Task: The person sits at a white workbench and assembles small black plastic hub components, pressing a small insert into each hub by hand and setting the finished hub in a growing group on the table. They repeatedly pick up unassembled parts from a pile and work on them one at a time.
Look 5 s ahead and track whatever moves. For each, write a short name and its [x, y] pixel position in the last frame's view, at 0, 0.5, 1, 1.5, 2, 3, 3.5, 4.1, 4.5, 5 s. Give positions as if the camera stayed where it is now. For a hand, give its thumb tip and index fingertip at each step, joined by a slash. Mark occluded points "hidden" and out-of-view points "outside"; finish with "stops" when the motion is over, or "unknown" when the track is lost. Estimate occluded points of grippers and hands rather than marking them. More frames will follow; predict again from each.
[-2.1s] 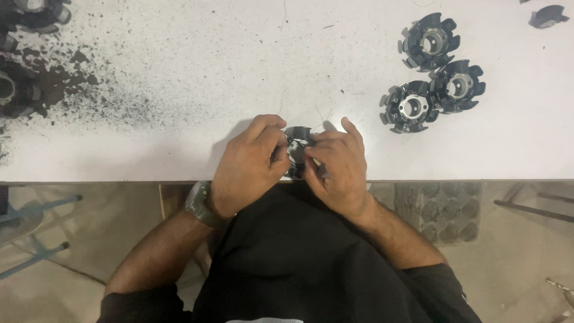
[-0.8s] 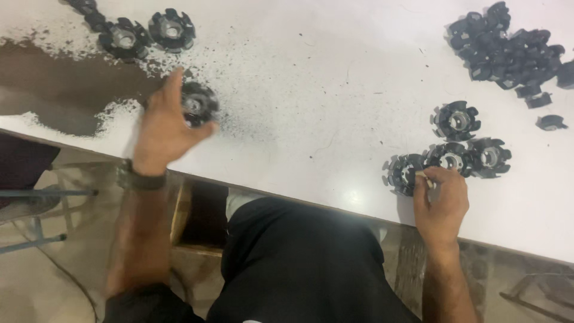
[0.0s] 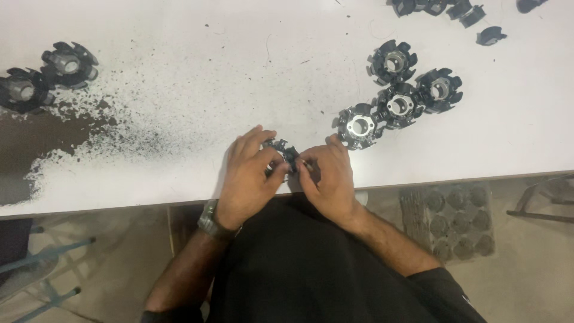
left hand: [283, 168]/[274, 163] [270, 181]/[270, 167] [275, 164]/[274, 153] [274, 165]/[273, 157] [278, 164]/[274, 161] [276, 167]/[275, 160] [277, 163]/[273, 162] [276, 165]/[273, 158] stops
right hand: [302, 165]/[304, 158] [298, 162]/[300, 152] [297, 167]/[298, 156] [293, 169]/[293, 160] [293, 168]/[294, 158] [293, 169]/[292, 160] [293, 169]/[294, 159] [295, 171]/[298, 161] [294, 172]/[293, 162] [294, 172]/[292, 163]

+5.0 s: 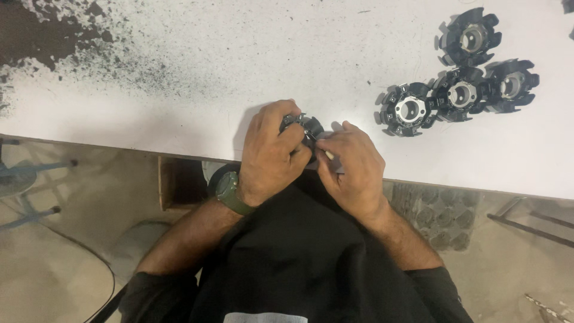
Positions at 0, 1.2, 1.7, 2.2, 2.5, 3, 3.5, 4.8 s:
black toothed hub with metal center: [407, 109] [407, 109] [407, 109] [407, 109] [407, 109] [407, 109] [415, 97] [467, 92]
black toothed hub with metal center: [460, 94] [460, 94] [460, 94] [460, 94] [460, 94] [460, 94] [468, 90] [517, 94]
black toothed hub with metal center: [510, 86] [510, 86] [510, 86] [510, 86] [510, 86] [510, 86] [518, 81] [561, 67]
black toothed hub with metal center: [299, 139] [300, 142] [302, 144] [304, 147] [305, 146] [308, 142] [361, 117] [413, 102]
black toothed hub with metal center: outside outside outside outside outside outside outside [292, 138]
small blade tool with taped grip: [327, 153] [332, 143] [329, 140] [325, 156] [326, 159] [325, 156] [383, 119] [325, 142]
left hand: [300, 142]/[299, 135] [293, 137]/[290, 122] [293, 142]/[297, 131] [296, 139]/[297, 126] [289, 140]/[291, 130] [294, 146]/[293, 136] outside [299, 145]/[293, 129]
right hand: [319, 150]/[322, 142] [323, 141]/[329, 133] [321, 141]/[326, 130] [315, 152]/[320, 145] [316, 152]/[321, 147] [319, 149]/[319, 143] [377, 119]/[383, 112] [316, 139]/[322, 128]

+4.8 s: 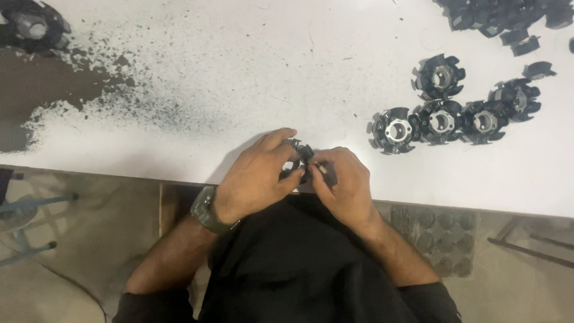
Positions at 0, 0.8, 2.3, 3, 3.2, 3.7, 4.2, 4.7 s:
small blade tool with taped grip: [320, 168] [322, 165] [323, 176] [319, 180] [322, 183] [321, 180] [322, 173] [314, 182]
left hand: [297, 171]/[291, 157] [298, 166]/[299, 146] [298, 165]/[294, 159] [296, 169]/[293, 163] [296, 168]/[293, 163] [292, 167]/[288, 155] [284, 161]/[284, 154] [288, 161]/[289, 151]
right hand: [312, 165]/[317, 155] [314, 164]/[320, 155] [315, 172]/[320, 165] [314, 179]/[315, 170] [314, 179]/[317, 171] [315, 177]/[317, 169] [313, 170]/[319, 161] [305, 179]/[310, 172]

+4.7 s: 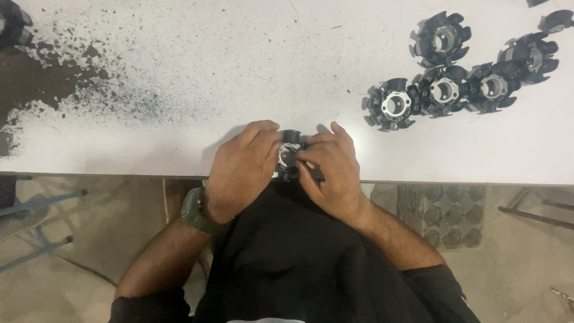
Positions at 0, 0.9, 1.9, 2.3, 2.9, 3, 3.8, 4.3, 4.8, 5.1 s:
black toothed hub with metal center: [442, 90] [442, 90] [442, 90] [442, 90] [442, 90] [442, 90] [442, 90] [442, 90] [442, 90] [516, 49]
black toothed hub with metal center: [440, 40] [440, 40] [454, 39] [455, 46] [460, 33] [460, 31] [467, 13] stops
black toothed hub with metal center: [491, 87] [491, 87] [480, 99] [484, 129] [480, 130] [480, 130] [475, 131] [475, 131] [489, 118] [533, 90]
black toothed hub with metal center: [530, 58] [530, 58] [535, 64] [510, 89] [512, 87] [512, 87] [512, 87] [512, 87] [519, 79] [573, 55]
black toothed hub with metal center: [393, 104] [393, 104] [392, 96] [391, 96] [388, 102] [388, 102] [388, 102] [388, 102] [402, 92] [468, 59]
black toothed hub with metal center: [286, 156] [292, 154] [342, 91] [353, 80] [353, 80] [353, 80] [353, 80] [353, 80] [354, 78] [415, 66]
small blade tool with taped grip: [308, 164] [309, 167] [476, 90] [477, 115] outside outside outside outside [484, 98] [552, 59]
left hand: [278, 145]/[279, 134] [278, 156]/[275, 148] [413, 134]/[442, 70] [403, 134]/[437, 75] [335, 103]/[330, 67] [320, 104]/[314, 71] unknown
right hand: [298, 163]/[302, 155] [301, 158]/[300, 153] [472, 97]/[489, 91] [471, 120]/[483, 120] outside outside outside outside [482, 95]/[484, 91] [548, 59]/[555, 49]

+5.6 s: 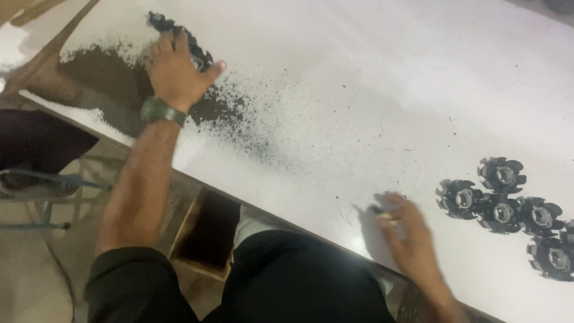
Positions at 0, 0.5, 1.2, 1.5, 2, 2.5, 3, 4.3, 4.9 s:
black toothed hub with metal center: [193, 61] [310, 171] [350, 224] [350, 226] [347, 226] [348, 228] [347, 228] stops
small blade tool with taped grip: [384, 216] [388, 231] [376, 227] [374, 229] [373, 227] [371, 247] stops
left hand: [226, 62]/[181, 20] [311, 196]/[313, 153] [341, 221]/[367, 208] [344, 223]/[361, 215] [344, 225]/[358, 218] [350, 230]/[353, 221] [346, 232]/[348, 225] [349, 229]/[356, 215] [336, 224]/[342, 216]
right hand: [383, 222]/[384, 218] [384, 236]/[382, 236] [370, 230]/[384, 225] [368, 228]/[382, 223] [367, 226]/[379, 220] [362, 244]/[375, 238] [359, 244]/[367, 238] [364, 240]/[374, 235] [360, 239]/[370, 235]

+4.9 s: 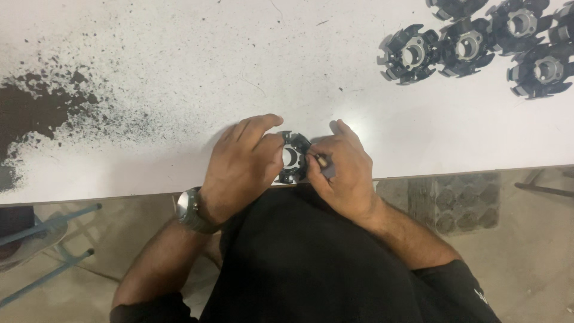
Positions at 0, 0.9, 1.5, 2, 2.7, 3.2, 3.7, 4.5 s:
black toothed hub with metal center: [287, 157] [296, 161] [298, 161] [299, 158] [421, 96] stops
black toothed hub with metal center: hidden hidden hidden hidden [33, 134] [270, 152] [274, 151] [271, 157]
small blade tool with taped grip: [320, 161] [317, 172] [318, 172] [324, 166] [444, 90] [446, 100] [308, 152] [299, 162]
left hand: [278, 153]/[279, 142] [283, 157]/[279, 150] [282, 158]/[278, 150] [287, 161]/[284, 151] [67, 122]/[19, 94] [274, 192]/[274, 133] [266, 158]/[257, 155] [272, 159]/[267, 150]
right hand: [310, 157]/[316, 148] [309, 168]/[311, 162] [308, 168]/[313, 162] [316, 162]/[315, 154] [439, 92]/[450, 92] [437, 105]/[452, 100] [301, 152]/[302, 142] [293, 160]/[292, 151]

